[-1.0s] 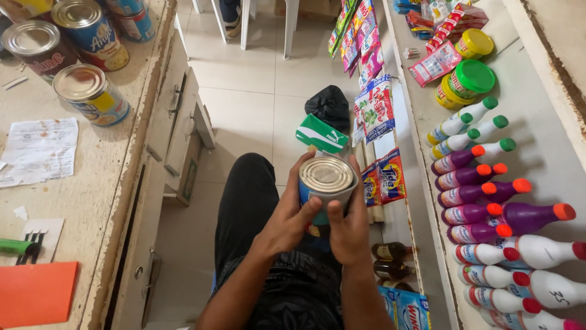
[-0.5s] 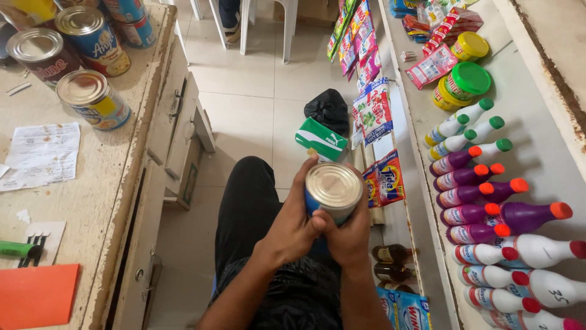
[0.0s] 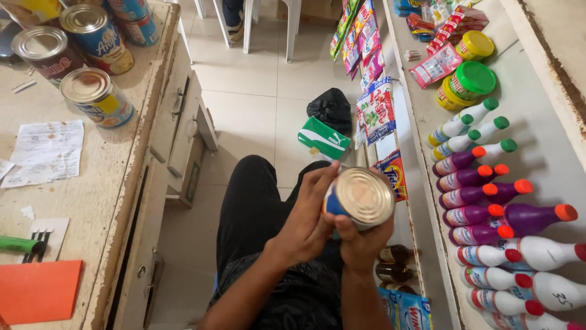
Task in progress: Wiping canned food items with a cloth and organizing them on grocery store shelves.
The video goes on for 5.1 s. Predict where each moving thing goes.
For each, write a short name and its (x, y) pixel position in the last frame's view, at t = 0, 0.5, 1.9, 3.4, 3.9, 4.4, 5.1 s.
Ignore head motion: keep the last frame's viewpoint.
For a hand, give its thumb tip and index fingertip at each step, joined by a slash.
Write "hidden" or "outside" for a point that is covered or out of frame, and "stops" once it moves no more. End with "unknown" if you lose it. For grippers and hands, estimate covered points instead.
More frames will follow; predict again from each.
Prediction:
blue and red labeled milk can: (357, 199) (325, 183) (324, 188) (341, 168) (351, 176) stops
gray and teal wiping cloth: (364, 226) (338, 205) (358, 183) (361, 180) (366, 190) (372, 186) (372, 189)
left hand: (333, 219)/(335, 161) (311, 205)/(310, 154) (306, 206)/(300, 154) (336, 202)/(318, 150) (320, 195)/(325, 161) (337, 204)/(331, 162) (340, 204)/(329, 159)
right hand: (331, 219)/(377, 175) (346, 217)/(358, 163) (349, 201)/(357, 156) (387, 161)/(363, 140) (341, 188)/(367, 158) (369, 179)/(376, 158) (366, 182)/(375, 162)

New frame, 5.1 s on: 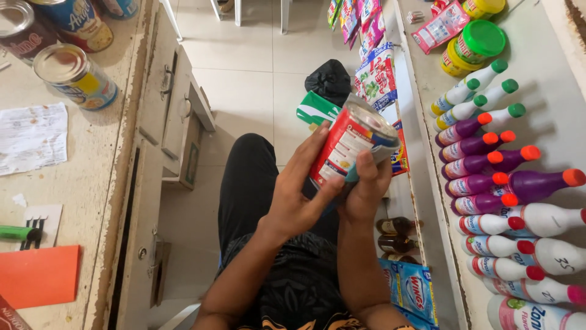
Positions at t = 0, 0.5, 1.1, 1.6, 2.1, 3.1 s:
blue and red labeled milk can: (352, 146) (309, 151) (317, 163) (316, 159) (318, 158) (305, 110)
gray and teal wiping cloth: (374, 159) (323, 178) (319, 194) (334, 185) (337, 181) (309, 130)
left hand: (339, 175)/(326, 127) (274, 157)/(292, 119) (299, 194)/(296, 122) (302, 182)/(296, 117) (298, 176)/(303, 123) (234, 157)/(235, 156)
right hand: (367, 152)/(377, 131) (324, 216)/(348, 125) (302, 197)/(347, 135) (302, 187)/(338, 139) (319, 190)/(337, 133) (292, 121)/(318, 81)

